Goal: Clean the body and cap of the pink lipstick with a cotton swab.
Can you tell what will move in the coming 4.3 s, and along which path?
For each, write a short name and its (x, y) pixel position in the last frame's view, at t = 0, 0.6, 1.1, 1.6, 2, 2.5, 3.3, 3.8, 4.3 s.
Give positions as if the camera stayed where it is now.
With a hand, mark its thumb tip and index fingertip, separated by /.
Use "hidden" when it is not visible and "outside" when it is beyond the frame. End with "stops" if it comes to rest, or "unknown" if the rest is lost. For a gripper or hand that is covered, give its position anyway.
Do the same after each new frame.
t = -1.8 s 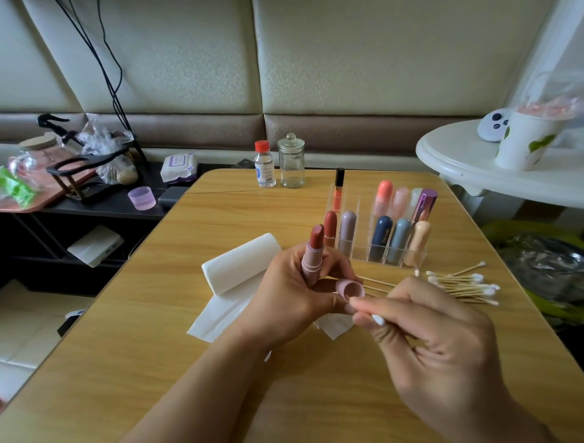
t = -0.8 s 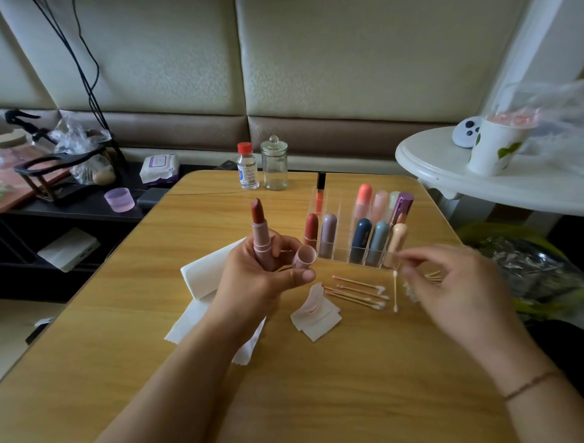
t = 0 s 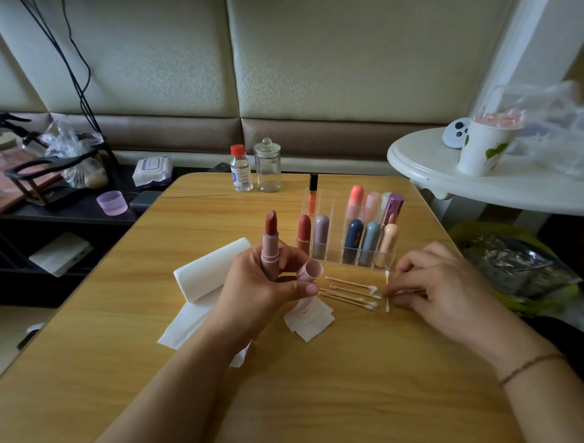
pink lipstick body with red tip: (270, 247) (275, 250) (295, 260) (286, 256) (286, 256) (297, 262) (293, 261) (272, 251) (294, 261)
pink lipstick cap: (310, 271) (315, 276) (327, 289) (315, 281) (314, 283) (318, 292) (319, 295) (314, 272) (337, 294)
wooden cotton swab: (387, 290) (410, 250) (367, 271) (347, 287) (347, 289) (346, 289) (346, 297) (382, 268) (358, 282)
left hand: (317, 290)/(308, 271) (324, 292)/(319, 278) (330, 308)/(322, 284) (315, 296)/(307, 273) (314, 296)/(307, 273) (319, 307)/(316, 285) (322, 312)/(317, 288) (327, 294)/(299, 275) (337, 318)/(308, 292)
right hand: (389, 307)/(376, 295) (409, 250)/(402, 252) (370, 270)/(373, 262) (362, 293)/(347, 284) (361, 293)/(349, 288) (360, 288)/(350, 286) (349, 294)/(340, 299) (388, 272)/(384, 268) (380, 276)/(366, 276)

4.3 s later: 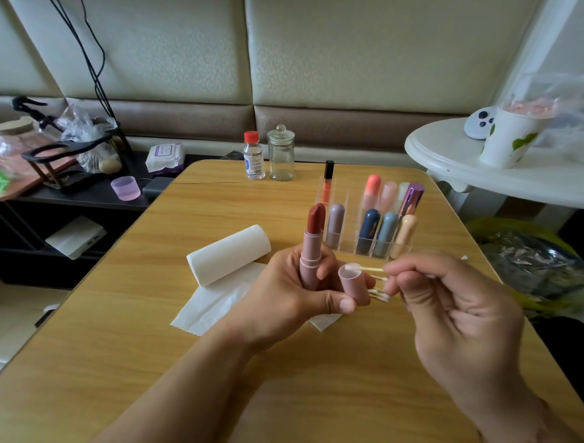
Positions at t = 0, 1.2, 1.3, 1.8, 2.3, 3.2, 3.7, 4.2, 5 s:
pink lipstick body with red tip: (311, 248) (320, 254) (317, 251) (305, 243) (305, 243) (288, 229) (294, 235) (294, 237) (287, 233)
pink lipstick cap: (354, 283) (357, 288) (353, 288) (353, 288) (351, 285) (336, 266) (337, 273) (338, 274) (331, 271)
wooden cotton swab: (380, 270) (381, 272) (369, 281) (375, 293) (365, 290) (367, 275) (369, 276) (366, 276) (360, 285)
left hand: (353, 308)/(325, 280) (351, 307)/(329, 283) (347, 310)/(324, 281) (345, 309)/(317, 269) (350, 304)/(320, 265) (341, 272)/(332, 254) (341, 282)/(325, 261) (339, 284)/(339, 265) (334, 278)/(325, 259)
right hand: (403, 265)/(388, 264) (400, 266)/(385, 267) (391, 273)/(375, 280) (377, 282)/(372, 289) (368, 280)/(377, 279) (379, 284)/(371, 284) (377, 282)/(363, 284) (367, 283)/(360, 297) (370, 293)/(355, 295)

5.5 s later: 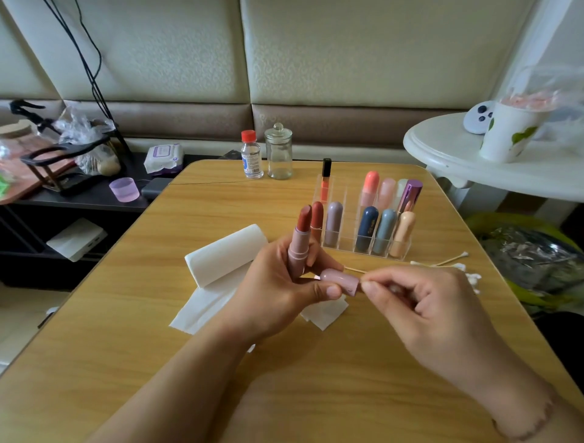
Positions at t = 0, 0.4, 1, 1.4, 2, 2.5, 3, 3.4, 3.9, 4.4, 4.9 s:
pink lipstick body with red tip: (299, 242) (296, 238) (298, 240) (294, 238) (284, 230) (314, 250) (283, 235) (296, 241) (310, 242) (308, 243) (304, 237)
pink lipstick cap: (339, 281) (335, 276) (337, 279) (335, 276) (327, 271) (342, 277) (325, 267) (335, 277) (349, 283) (348, 284) (343, 284)
wooden cotton swab: (362, 284) (357, 284) (357, 290) (364, 282) (352, 294) (364, 281) (372, 312) (364, 307) (375, 285) (379, 275) (406, 264)
left hand: (344, 288)/(333, 268) (336, 287)/(322, 264) (333, 290)/(305, 265) (331, 287)/(305, 263) (328, 278)/(312, 256) (334, 297)/(321, 280) (347, 285)/(305, 255) (354, 290)/(327, 265) (350, 316)/(315, 272) (348, 315)/(309, 267) (348, 316)/(318, 264)
right hand: (365, 284)/(357, 297) (366, 283)/(362, 294) (358, 294)/(369, 318) (371, 282)/(369, 301) (354, 301)/(366, 322) (365, 280)/(357, 279) (382, 312)/(372, 287) (372, 311)/(354, 286) (382, 284)/(379, 270) (390, 271)/(383, 264) (420, 262)/(407, 260)

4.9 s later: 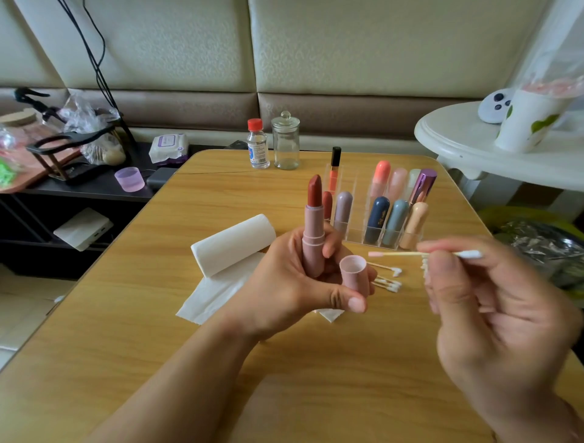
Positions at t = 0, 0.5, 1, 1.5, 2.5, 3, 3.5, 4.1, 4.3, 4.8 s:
pink lipstick body with red tip: (314, 227) (322, 230) (324, 236) (313, 229) (309, 222) (315, 226) (319, 231) (283, 212) (281, 210) (289, 213)
pink lipstick cap: (355, 275) (360, 278) (364, 288) (358, 278) (351, 262) (352, 268) (349, 269) (320, 234) (321, 230) (329, 234)
wooden cotton swab: (424, 254) (392, 274) (395, 279) (394, 299) (389, 265) (376, 273) (374, 278) (380, 264) stops
left hand: (359, 308)/(329, 254) (361, 310)/(332, 256) (369, 305)/(332, 256) (368, 294)/(327, 248) (363, 288)/(351, 253) (361, 277)/(327, 253) (347, 284)/(320, 257) (332, 231)/(294, 245) (330, 235)/(301, 240) (334, 240)/(314, 239)
right hand: (440, 252)/(426, 250) (402, 269)/(389, 260) (410, 271)/(385, 278) (399, 288)/(387, 284) (398, 265)/(394, 262) (382, 271)/(377, 268) (375, 278)/(370, 285) (381, 270)/(377, 259) (379, 274)/(380, 262) (439, 254)/(431, 251)

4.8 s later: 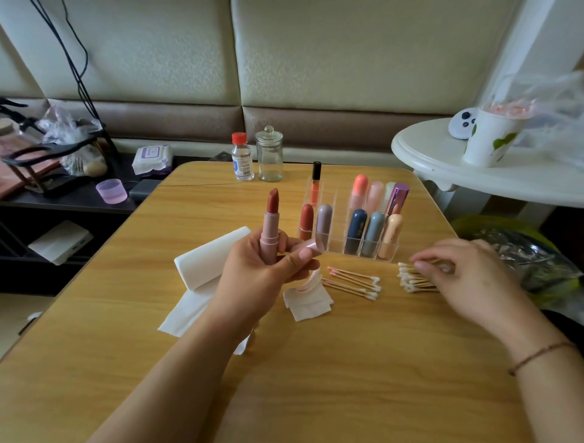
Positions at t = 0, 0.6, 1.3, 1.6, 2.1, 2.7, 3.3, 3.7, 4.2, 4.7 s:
pink lipstick body with red tip: (270, 227) (273, 228) (292, 242) (293, 242) (298, 246) (298, 244) (305, 249) (296, 243) (298, 242) (308, 254)
pink lipstick cap: (308, 247) (313, 250) (327, 271) (326, 272) (330, 279) (330, 271) (333, 282) (328, 275) (327, 275) (336, 276)
wooden cotton swab: (420, 266) (417, 259) (367, 276) (354, 275) (357, 280) (360, 275) (368, 276) (365, 285) (374, 263) (346, 282)
left hand: (313, 252)/(295, 251) (321, 258)/(294, 255) (338, 283)/(321, 267) (334, 283)/(315, 267) (333, 295)/(306, 274) (329, 278)/(311, 272) (336, 284)/(325, 274) (327, 279)/(305, 269) (331, 279)/(327, 270) (335, 290)/(337, 276)
right hand: (413, 262)/(407, 260) (410, 257)/(403, 258) (356, 272)/(345, 256) (354, 279)/(352, 285) (358, 277)/(352, 282) (360, 263)/(353, 281) (382, 266)/(369, 277) (380, 276)/(369, 283) (391, 256)/(379, 258) (365, 281)/(347, 283)

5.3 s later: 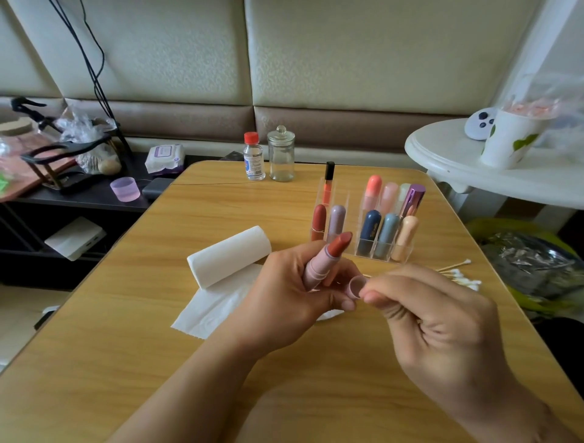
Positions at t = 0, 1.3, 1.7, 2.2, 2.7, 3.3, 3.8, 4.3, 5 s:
pink lipstick body with red tip: (325, 261) (316, 249) (322, 247) (323, 248) (324, 249) (319, 246) (314, 243) (317, 245) (318, 247)
pink lipstick cap: (357, 287) (348, 287) (361, 289) (364, 294) (364, 290) (356, 287) (357, 286) (360, 286) (364, 300)
wooden cotton swab: (364, 294) (362, 297) (366, 285) (377, 292) (376, 288) (375, 284) (380, 282) (378, 277) (390, 301)
left hand: (352, 300)/(356, 280) (358, 295)/(355, 272) (360, 313)/(335, 275) (360, 316)/(333, 272) (366, 315)/(338, 276) (355, 312)/(330, 272) (348, 314)/(321, 272) (350, 309)/(325, 274) (356, 317)/(327, 274)
right hand: (377, 279)/(366, 290) (383, 286)/(368, 296) (392, 280)/(375, 288) (402, 277)/(382, 288) unknown

